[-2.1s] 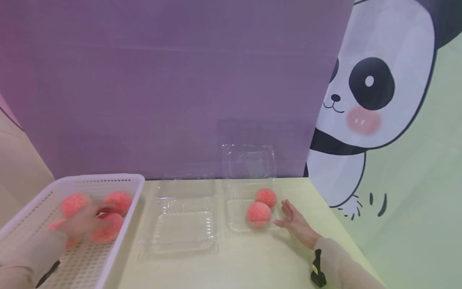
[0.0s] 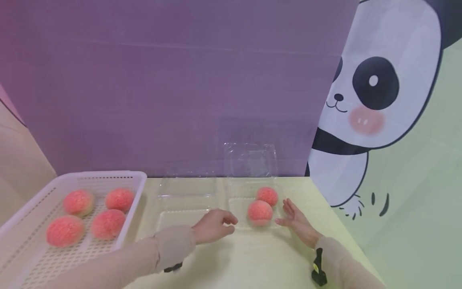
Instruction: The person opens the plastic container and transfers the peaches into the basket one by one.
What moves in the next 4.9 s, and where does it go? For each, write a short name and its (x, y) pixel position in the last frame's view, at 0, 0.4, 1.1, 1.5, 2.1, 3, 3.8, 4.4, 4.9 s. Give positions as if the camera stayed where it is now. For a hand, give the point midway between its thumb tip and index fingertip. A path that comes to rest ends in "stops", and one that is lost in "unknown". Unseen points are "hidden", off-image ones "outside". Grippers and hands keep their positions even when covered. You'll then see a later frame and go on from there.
pink peach: (260, 213) (260, 213) (262, 214) (261, 213) (255, 210) (254, 209) (255, 205) (252, 215) (237, 223)
left hand: (238, 226) (256, 215) (269, 208) (270, 209) (264, 210) (263, 209) (264, 205) (261, 218) (245, 225)

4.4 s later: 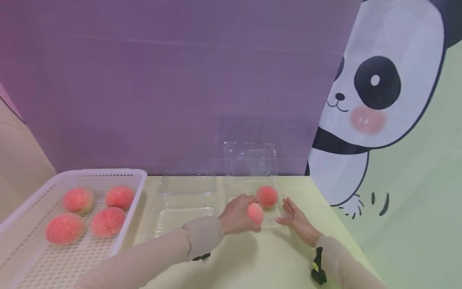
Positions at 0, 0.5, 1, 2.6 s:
pink peach: (252, 214) (238, 222) (205, 215) (98, 215)
left hand: (261, 217) (245, 224) (215, 216) (114, 213)

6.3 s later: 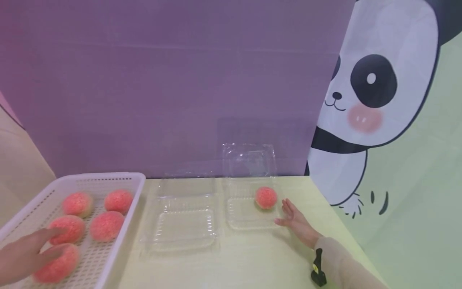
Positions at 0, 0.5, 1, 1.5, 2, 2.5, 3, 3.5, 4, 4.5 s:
left hand: (69, 239) (117, 221) (175, 225) (218, 235) (246, 224) (259, 215) (263, 202) (265, 196) (269, 193) (273, 196)

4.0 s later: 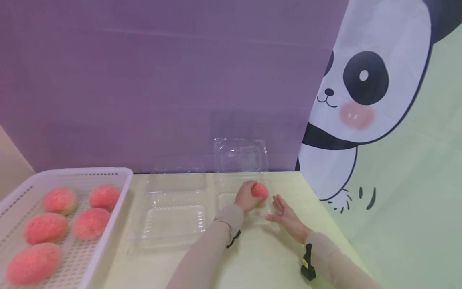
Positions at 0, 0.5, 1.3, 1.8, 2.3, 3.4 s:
pink peach: (258, 193) (261, 193) (264, 201) (266, 201) (260, 195) (241, 198)
left hand: (261, 189) (265, 192) (271, 201) (272, 202) (266, 195) (250, 199)

